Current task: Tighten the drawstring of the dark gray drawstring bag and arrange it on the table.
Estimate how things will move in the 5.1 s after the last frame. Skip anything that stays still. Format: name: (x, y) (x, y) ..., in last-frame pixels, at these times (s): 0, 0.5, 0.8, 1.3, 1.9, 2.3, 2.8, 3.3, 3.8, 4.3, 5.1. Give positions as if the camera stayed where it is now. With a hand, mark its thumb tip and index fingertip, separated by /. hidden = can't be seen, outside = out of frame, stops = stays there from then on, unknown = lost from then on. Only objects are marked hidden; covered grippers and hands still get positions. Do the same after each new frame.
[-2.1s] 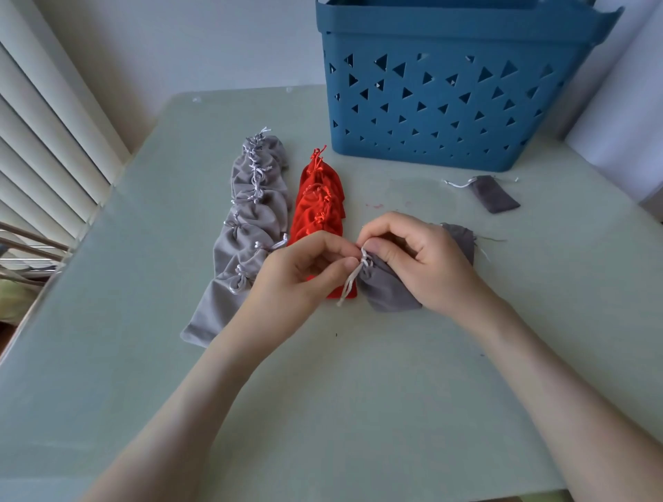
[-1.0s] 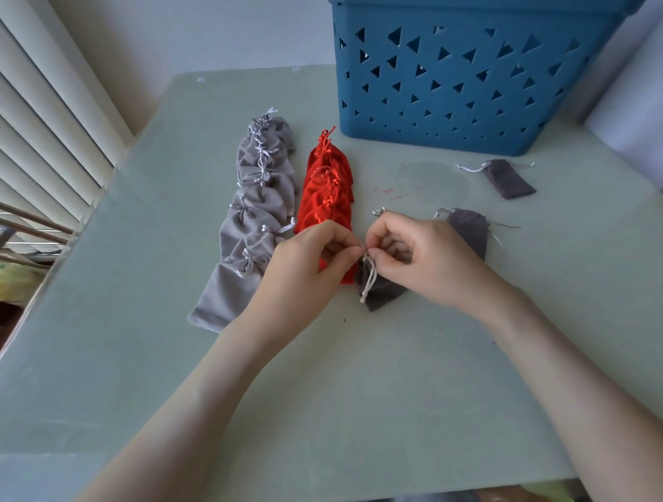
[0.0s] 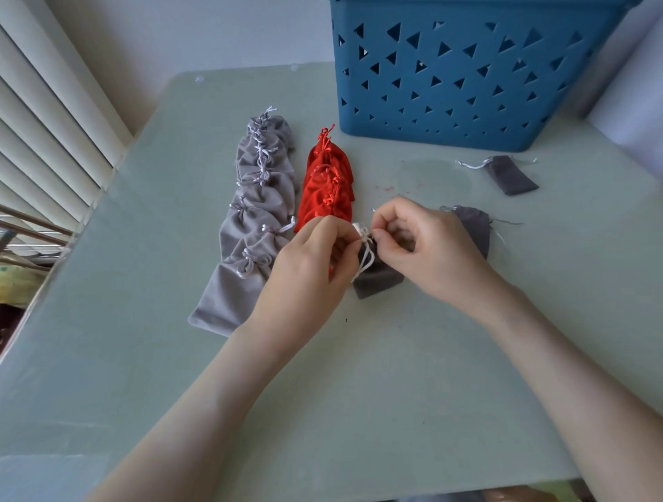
dark gray drawstring bag: (377, 276) (372, 278) (374, 281) (371, 283) (371, 281) (369, 280) (389, 260) (410, 254) (413, 227) (388, 271) (391, 286)
left hand: (354, 242)/(351, 240) (353, 246)/(352, 244) (356, 250)/(354, 248) (357, 247)/(355, 247) (352, 241)/(354, 240) (351, 235)/(351, 242) (392, 268)/(376, 265) (365, 248)/(368, 252) (341, 218)/(358, 252) (361, 237)/(366, 232) (366, 228)/(385, 256)
right hand: (373, 236)/(374, 236) (372, 240)/(370, 240) (372, 249)/(374, 249) (373, 246)/(375, 243) (367, 240)/(374, 241) (369, 234)/(371, 238) (395, 213)/(396, 221) (404, 187)/(400, 198) (395, 201)/(400, 200) (378, 230)/(379, 233) (355, 236)/(375, 236)

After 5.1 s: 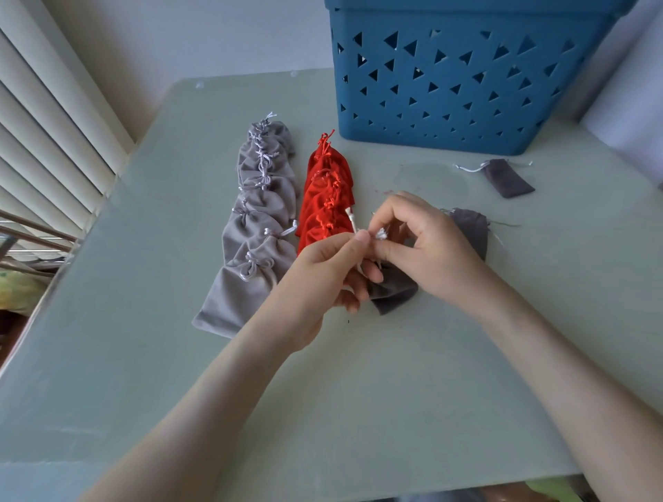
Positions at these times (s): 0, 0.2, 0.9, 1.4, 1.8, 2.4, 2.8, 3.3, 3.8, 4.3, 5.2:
dark gray drawstring bag: (392, 288) (392, 289) (379, 293) (388, 287) (383, 289) (376, 290) (370, 294) (370, 292) (384, 293) (368, 306) (359, 289)
left hand: (367, 231)/(385, 259) (367, 232)/(378, 262) (360, 227)/(362, 238) (361, 245)/(364, 241) (345, 238)/(343, 242) (351, 237)/(347, 241) (346, 241)/(346, 249) (355, 238)/(352, 247) (345, 236)/(325, 271) (357, 238)/(350, 277) (359, 228)/(363, 263)
right hand: (356, 239)/(375, 239) (358, 251)/(380, 248) (356, 258)/(361, 257) (362, 251)/(362, 251) (355, 244)/(353, 242) (363, 248)/(353, 238) (376, 245)/(360, 235) (363, 249)/(354, 248) (403, 252)/(399, 266) (360, 257)/(349, 253) (356, 237)/(362, 236)

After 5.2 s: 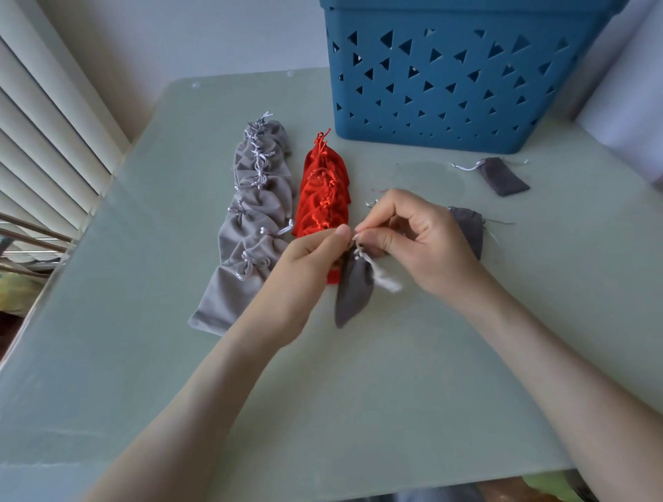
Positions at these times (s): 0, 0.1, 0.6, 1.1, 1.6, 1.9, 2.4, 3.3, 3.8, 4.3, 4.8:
dark gray drawstring bag: (354, 287) (360, 292) (385, 304) (364, 282) (380, 287) (387, 285) (379, 279) (371, 286) (380, 284) (385, 293) (356, 289)
left hand: (354, 226)/(358, 261) (364, 239)/(375, 260) (371, 264)/(366, 276) (363, 239)/(372, 241) (350, 239)/(366, 247) (357, 243)/(364, 234) (342, 236)/(351, 233) (348, 236)/(360, 239) (356, 239)/(363, 236) (354, 248)/(358, 254) (347, 233)/(352, 238)
right hand: (351, 235)/(356, 234) (354, 232)/(359, 230) (356, 235)/(346, 241) (353, 256)/(352, 251) (367, 231)/(380, 255) (370, 232)/(378, 244) (354, 238)/(355, 241) (346, 240)/(357, 228) (357, 233)/(352, 240) (360, 235)/(362, 241) (349, 243)/(343, 240)

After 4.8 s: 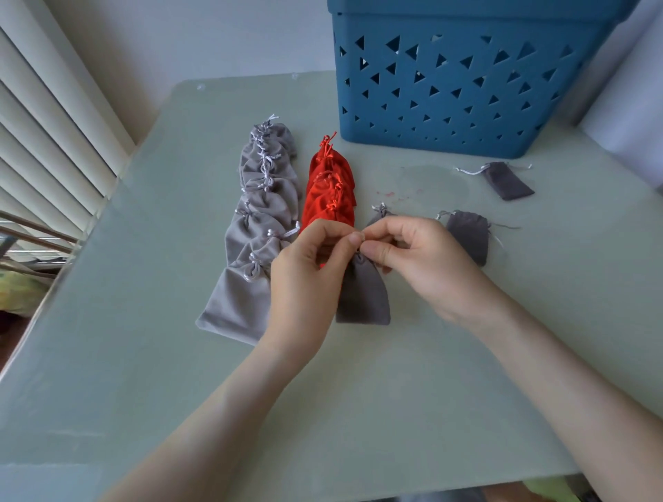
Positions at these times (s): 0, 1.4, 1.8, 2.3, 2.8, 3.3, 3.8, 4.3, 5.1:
dark gray drawstring bag: (364, 292) (379, 294) (378, 290) (373, 281) (386, 288) (383, 290) (378, 290) (380, 290) (371, 279)
left hand: (355, 236)/(360, 241) (363, 244)/(369, 245) (361, 249)/(359, 252) (351, 241)/(345, 250) (357, 233)/(359, 236) (351, 233)/(352, 239) (357, 241)/(353, 248) (352, 237)/(344, 251) (354, 230)/(352, 231)
right hand: (356, 246)/(351, 243) (369, 252)/(364, 257) (364, 247)/(365, 253) (378, 233)/(360, 242) (370, 239)/(366, 236) (374, 236)/(372, 239) (375, 238)/(371, 237) (373, 233)/(368, 235) (372, 228)/(368, 227)

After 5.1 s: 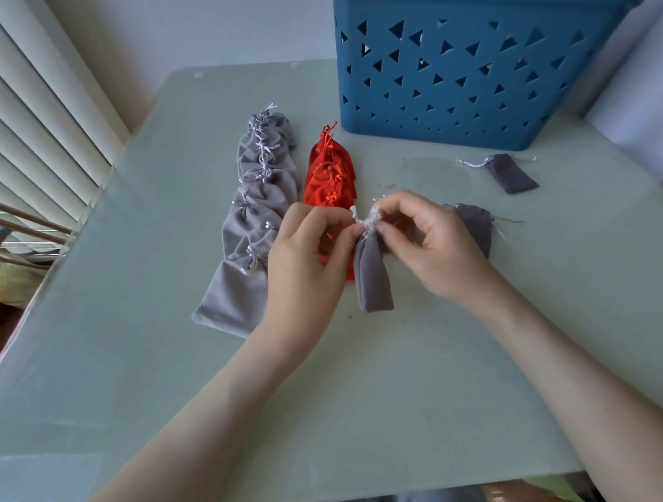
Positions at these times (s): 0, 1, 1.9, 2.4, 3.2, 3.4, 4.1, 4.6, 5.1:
dark gray drawstring bag: (372, 273) (382, 289) (372, 273) (376, 270) (375, 263) (376, 262) (379, 273) (387, 274) (392, 265)
left hand: (354, 223)/(352, 224) (354, 233)/(354, 240) (350, 219)/(349, 213) (345, 211)/(341, 209) (343, 221)/(339, 214) (342, 225)/(338, 218) (355, 220)/(359, 230) (348, 225)/(344, 234) (351, 223)/(352, 228)
right hand: (373, 221)/(369, 219) (366, 237)/(370, 237) (371, 222)/(369, 224) (369, 215)/(367, 220) (367, 216)/(364, 219) (367, 219)/(364, 218) (379, 215)/(368, 211) (380, 221)/(374, 218) (381, 210)/(373, 215)

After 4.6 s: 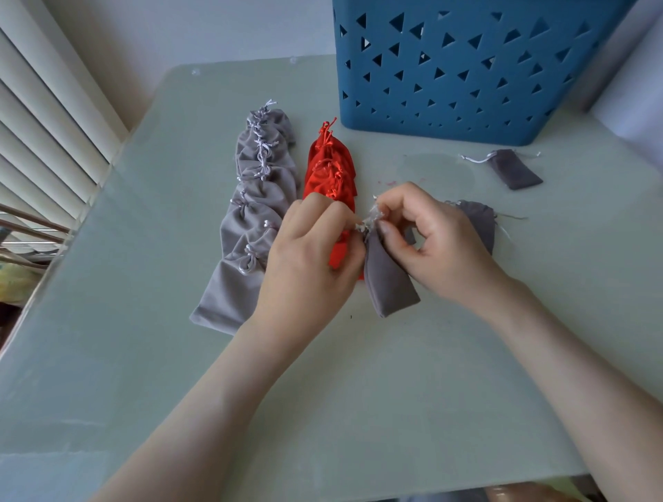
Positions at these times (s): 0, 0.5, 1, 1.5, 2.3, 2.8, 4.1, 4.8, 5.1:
dark gray drawstring bag: (387, 273) (393, 264) (390, 270) (392, 273) (387, 280) (363, 269) (378, 286) (377, 264) (355, 278)
left hand: (347, 223)/(344, 233) (350, 221)/(351, 226) (352, 223)/(351, 224) (361, 226)/(353, 229) (374, 236)/(366, 242) (366, 228)/(361, 234) (363, 249)/(361, 248) (347, 225)/(346, 232) (353, 216)/(351, 229)
right hand: (381, 219)/(374, 216) (382, 208)/(373, 213) (382, 213)/(372, 221) (379, 221)/(367, 222) (390, 214)/(385, 217) (392, 210)/(389, 209) (382, 225)/(369, 214) (395, 214)/(376, 213) (377, 223)/(368, 227)

